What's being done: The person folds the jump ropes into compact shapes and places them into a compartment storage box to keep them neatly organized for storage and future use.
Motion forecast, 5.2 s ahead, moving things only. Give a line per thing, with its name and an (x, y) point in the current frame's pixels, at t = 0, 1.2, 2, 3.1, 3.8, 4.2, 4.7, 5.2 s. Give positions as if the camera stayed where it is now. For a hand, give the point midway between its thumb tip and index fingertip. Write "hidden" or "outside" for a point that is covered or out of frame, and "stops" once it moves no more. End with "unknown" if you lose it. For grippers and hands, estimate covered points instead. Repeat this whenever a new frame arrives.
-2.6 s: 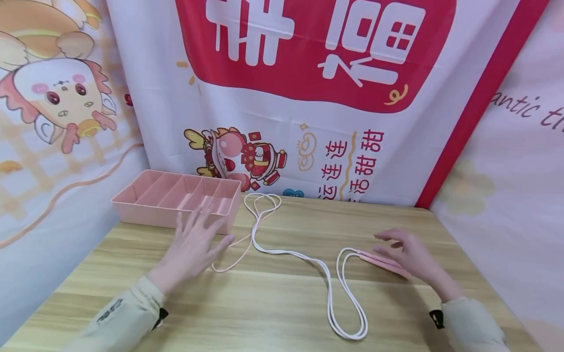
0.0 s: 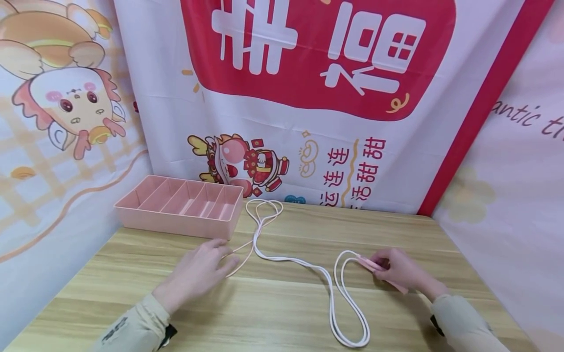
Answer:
white and pink jump rope with pink handles: (326, 271) (329, 268) (313, 252) (305, 234) (306, 231) (313, 224) (306, 218) (311, 241)
left hand: (232, 255) (263, 254) (308, 257) (294, 236) (291, 245) (291, 245) (299, 242) (312, 258)
right hand: (366, 269) (359, 250) (337, 253) (342, 266) (358, 248) (370, 229) (335, 244) (324, 254)

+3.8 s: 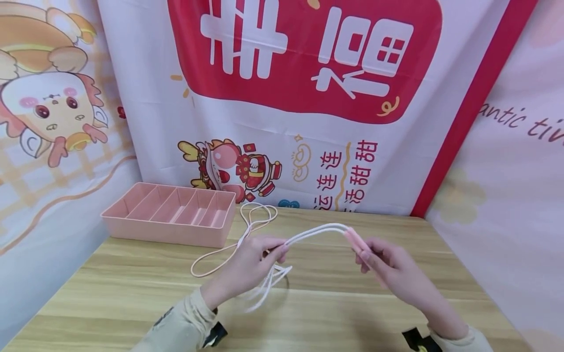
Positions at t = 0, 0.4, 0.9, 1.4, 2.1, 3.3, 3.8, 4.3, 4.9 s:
white and pink jump rope with pink handles: (300, 237) (307, 229) (299, 224) (305, 247) (307, 261) (309, 261) (311, 253) (319, 256) (329, 256)
left hand: (285, 251) (285, 252) (293, 248) (306, 265) (310, 275) (311, 279) (311, 276) (311, 280) (310, 285)
right hand: (353, 253) (364, 233) (330, 250) (318, 260) (307, 268) (306, 270) (305, 266) (310, 263) (322, 262)

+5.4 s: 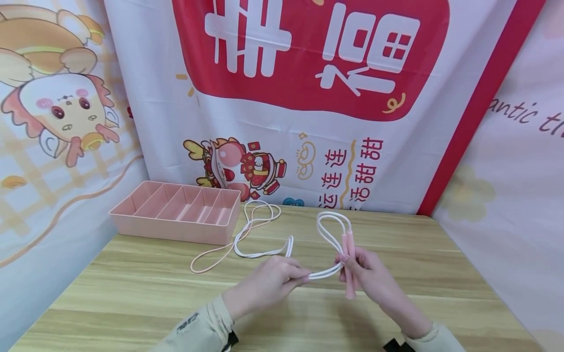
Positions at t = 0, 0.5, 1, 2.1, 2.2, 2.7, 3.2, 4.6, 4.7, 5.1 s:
white and pink jump rope with pink handles: (340, 254) (347, 252) (346, 250) (337, 260) (337, 260) (340, 262) (343, 267) (341, 253) stops
left hand: (308, 279) (302, 275) (298, 257) (327, 253) (327, 253) (336, 257) (342, 254) (329, 263) stops
right hand: (333, 258) (341, 251) (338, 257) (331, 270) (331, 268) (332, 259) (332, 261) (337, 245) (337, 245) (331, 248)

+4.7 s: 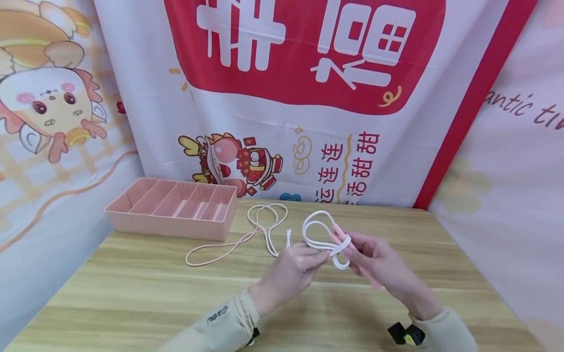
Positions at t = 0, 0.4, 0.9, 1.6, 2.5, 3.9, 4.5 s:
white and pink jump rope with pink handles: (337, 246) (335, 247) (335, 247) (339, 245) (333, 251) (329, 253) (321, 257)
left hand: (325, 258) (324, 257) (322, 257) (322, 259) (313, 263) (295, 255) (292, 239)
right hand: (333, 240) (327, 243) (327, 242) (331, 240) (325, 248) (322, 255) (311, 255)

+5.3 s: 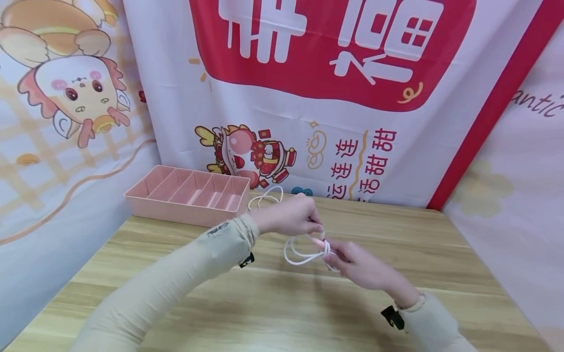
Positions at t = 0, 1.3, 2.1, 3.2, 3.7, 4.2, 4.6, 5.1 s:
white and pink jump rope with pink handles: (323, 249) (337, 230) (336, 234) (338, 234) (341, 233) (341, 234) (342, 233) (346, 231)
left hand: (317, 234) (331, 233) (327, 240) stops
right hand: (319, 259) (325, 231) (328, 237) (331, 235) (333, 233) (334, 233) (336, 232) (340, 230)

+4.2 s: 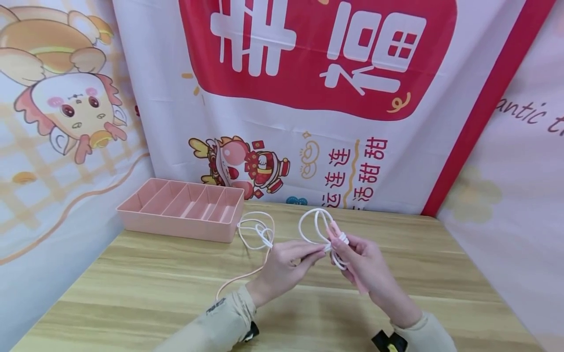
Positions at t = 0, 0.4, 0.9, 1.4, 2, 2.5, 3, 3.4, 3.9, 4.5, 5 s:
white and pink jump rope with pink handles: (333, 242) (335, 241) (338, 239) (338, 249) (322, 269) (310, 277) (323, 256) (328, 244) (328, 239) stops
left hand: (321, 251) (321, 251) (319, 251) (310, 260) (301, 253) (304, 258) (318, 252) (319, 246) (319, 245) (323, 254) (320, 250)
right hand: (326, 242) (328, 241) (332, 238) (332, 250) (314, 278) (306, 287) (309, 257) (317, 248) (318, 245) (320, 242) (322, 237)

